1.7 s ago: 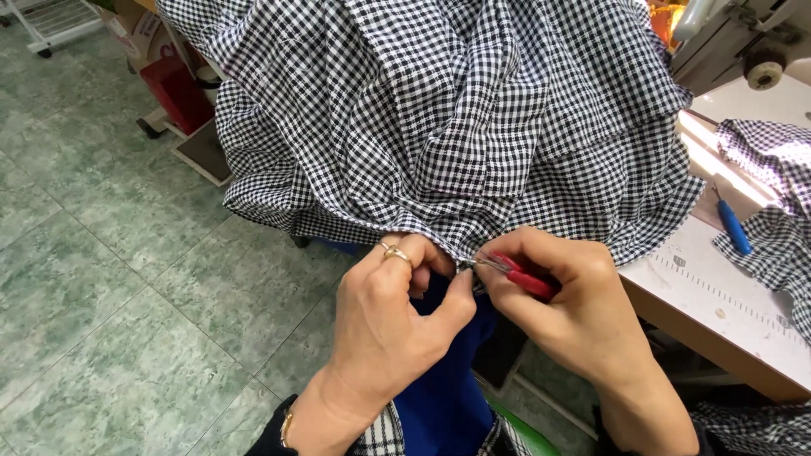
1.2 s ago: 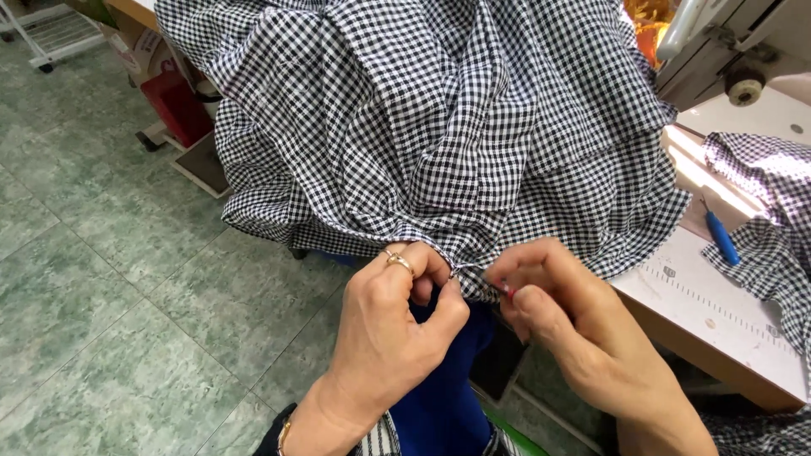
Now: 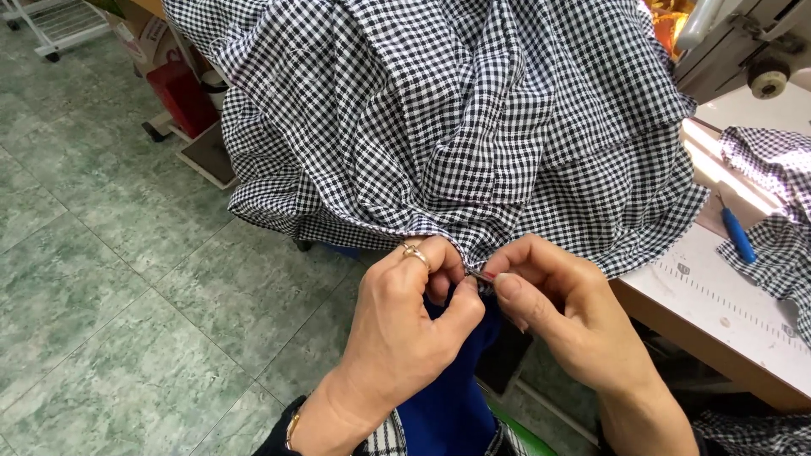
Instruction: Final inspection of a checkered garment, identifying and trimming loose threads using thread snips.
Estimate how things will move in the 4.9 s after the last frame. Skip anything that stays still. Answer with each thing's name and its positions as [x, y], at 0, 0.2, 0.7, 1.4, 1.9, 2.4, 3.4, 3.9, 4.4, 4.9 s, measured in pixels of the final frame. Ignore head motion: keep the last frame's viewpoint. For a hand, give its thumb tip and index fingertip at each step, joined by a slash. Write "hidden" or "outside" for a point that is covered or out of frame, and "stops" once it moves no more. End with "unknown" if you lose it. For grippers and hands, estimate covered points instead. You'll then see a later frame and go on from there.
red thread snips: [499, 281] [496, 284] [501, 280] [526, 277] [534, 283] [501, 278] [494, 283] [512, 269] [563, 237] [542, 260]
left hand: [470, 283]/[453, 297] [472, 284]/[453, 300] [468, 285]/[452, 297] [457, 288]/[444, 297] [462, 279]/[448, 289] [463, 279]/[449, 291] [463, 283]/[450, 297] [463, 280]/[447, 296] [449, 281]/[439, 295] [457, 269]/[448, 278]
right hand: [501, 280]/[487, 282] [492, 281]/[494, 290] [503, 282]/[494, 283] [490, 272]/[494, 277] [513, 287]/[507, 259] [509, 284]/[500, 292] [492, 283]/[492, 295] [517, 268]/[502, 270] [520, 235]/[517, 237] [503, 261]/[508, 275]

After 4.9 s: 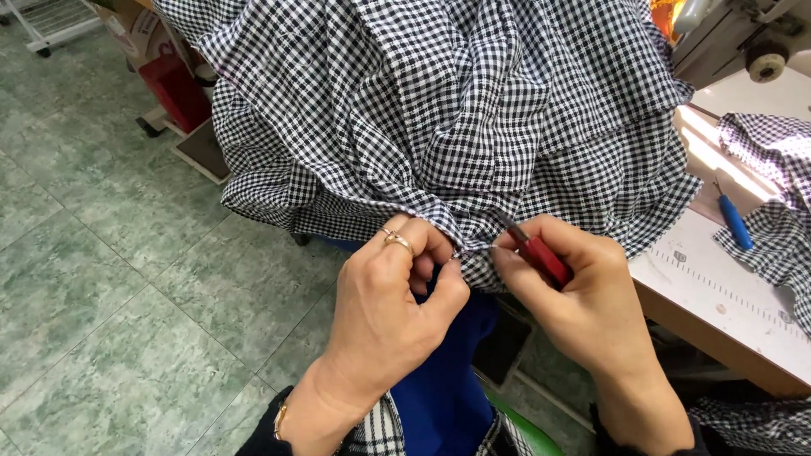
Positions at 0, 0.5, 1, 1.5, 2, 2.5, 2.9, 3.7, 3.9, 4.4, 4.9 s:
red thread snips: [537, 253] [502, 284] [500, 279] [499, 275] [492, 272] [488, 271] [522, 274] [569, 285] [570, 304] [538, 268] [546, 277]
left hand: [451, 263]/[441, 273] [459, 265]/[445, 275] [462, 270]/[445, 279] [464, 277]/[448, 280] [466, 280]/[444, 285] [468, 287]/[443, 296] [455, 285]/[437, 296] [343, 160]/[353, 184] [394, 125]/[399, 152] [448, 177]/[429, 162] [480, 278]/[468, 278]
right hand: [498, 254]/[503, 269] [516, 281]/[494, 285] [514, 275]/[492, 275] [503, 284]/[493, 264] [490, 280]/[490, 275] [499, 269]/[495, 285] [491, 270]/[481, 255] [527, 281]/[536, 290] [532, 310]/[539, 314] [504, 273]/[513, 288] [511, 278]/[515, 286]

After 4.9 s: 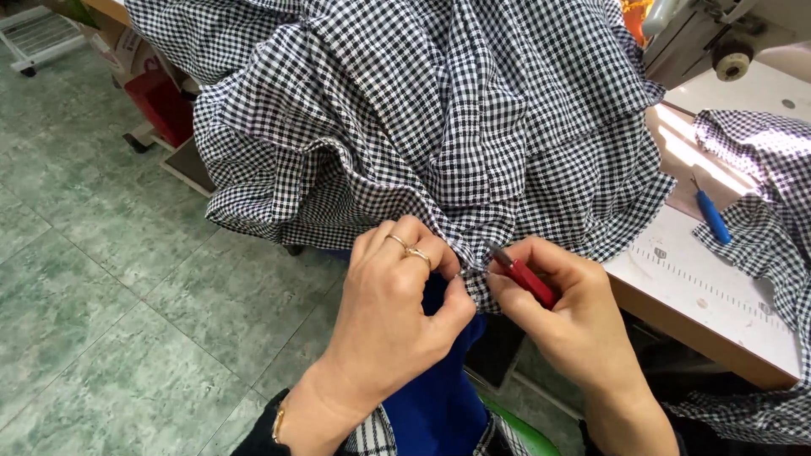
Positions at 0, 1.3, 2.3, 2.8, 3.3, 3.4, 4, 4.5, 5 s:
red thread snips: [526, 277] [508, 303] [495, 284] [540, 292] [529, 290] [538, 283] [510, 307] [509, 299] [496, 288]
left hand: [460, 281]/[448, 282] [476, 284]/[458, 281] [479, 288]/[461, 294] [474, 289]/[457, 295] [469, 278]/[453, 277] [462, 279]/[449, 284] [469, 281]/[451, 282] [469, 283]/[452, 284] [472, 289]/[454, 290]
right hand: [492, 280]/[496, 287] [526, 293]/[500, 302] [506, 286]/[496, 294] [488, 285]/[494, 269] [492, 284]/[492, 284] [499, 277]/[503, 277] [527, 303]/[506, 311] [525, 295]/[504, 302] [505, 289]/[493, 296]

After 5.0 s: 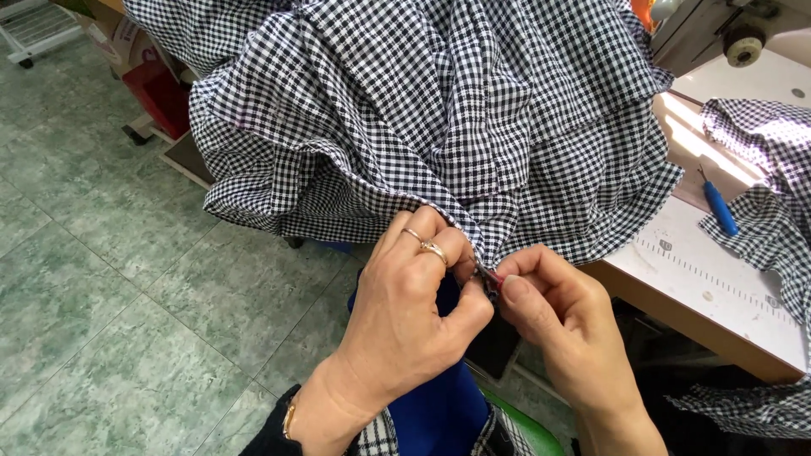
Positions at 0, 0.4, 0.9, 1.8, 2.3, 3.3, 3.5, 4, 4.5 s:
red thread snips: [499, 280] [530, 284] [538, 272] [510, 293] [506, 291] [526, 284] [532, 277] [504, 293] [501, 290]
left hand: [475, 281]/[457, 282] [473, 278]/[452, 283] [469, 278]/[454, 276] [466, 277]/[451, 278] [473, 278]/[458, 281] [464, 277]/[448, 271] [461, 282]/[447, 280] [456, 278]/[445, 277] [460, 284]/[447, 279]
right hand: [509, 281]/[496, 288] [488, 276]/[489, 275] [499, 270]/[500, 277] [528, 288]/[507, 299] [517, 282]/[497, 298] [490, 276]/[492, 282] [497, 269]/[499, 275] [520, 295]/[503, 298] [517, 280]/[494, 296]

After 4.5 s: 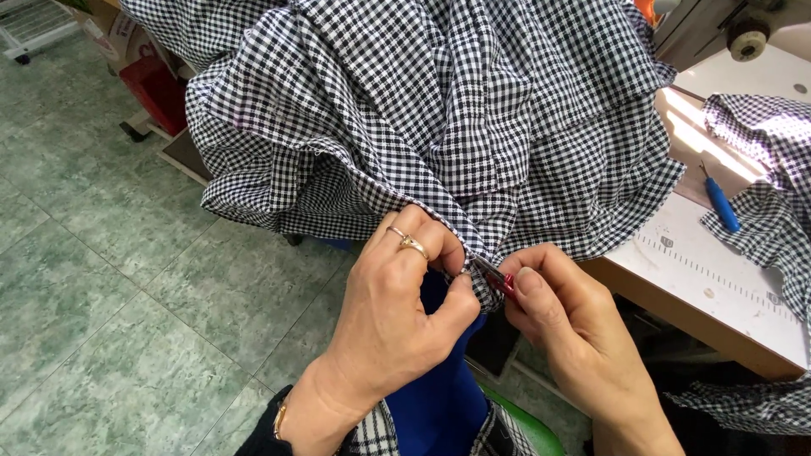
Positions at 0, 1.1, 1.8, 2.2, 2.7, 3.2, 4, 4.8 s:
black-and-white checkered garment: [422, 122] [453, 117] [490, 102] [444, 100] [438, 101] [428, 111] [431, 125] [432, 126]
red thread snips: [506, 284] [752, 202] [741, 248] stops
left hand: [465, 277]/[452, 272] [450, 273]/[442, 281] [443, 241]/[446, 234] [338, 231]/[347, 216] [349, 263]/[361, 238] [400, 256]/[393, 264] [424, 298]/[418, 287] [414, 285]/[408, 282]
right hand: [522, 273]/[498, 289] [728, 198]/[739, 192] [548, 320]/[556, 256] [580, 271]/[566, 247] [580, 259]/[569, 222] [577, 256]/[567, 231] [588, 247]/[575, 227] [576, 255]/[568, 233]

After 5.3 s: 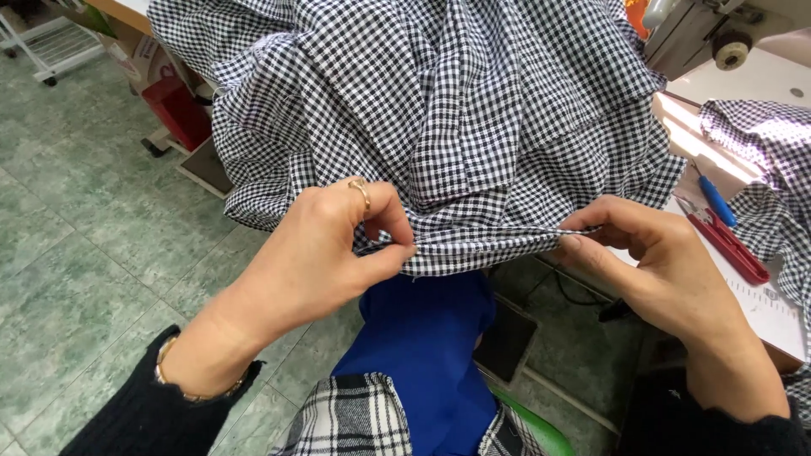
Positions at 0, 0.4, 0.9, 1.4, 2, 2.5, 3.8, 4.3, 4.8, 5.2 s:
black-and-white checkered garment: [431, 129] [433, 126] [433, 123] [435, 124] [429, 125] [431, 127] [469, 113] [461, 116] [459, 116] [454, 119]
left hand: [404, 246]/[399, 252] [406, 240]/[421, 239] [440, 251]/[436, 249] [462, 252]/[457, 245] [438, 256]/[436, 249] [404, 266]/[403, 229] unknown
right hand: [562, 245]/[555, 240] [562, 243]/[560, 240] [563, 244]/[558, 236] [505, 273]/[493, 226] [457, 273]/[437, 234] [474, 259]/[468, 251] [622, 293]/[624, 286] [575, 288]/[582, 292] [571, 292]/[576, 291] [565, 297]/[568, 298]

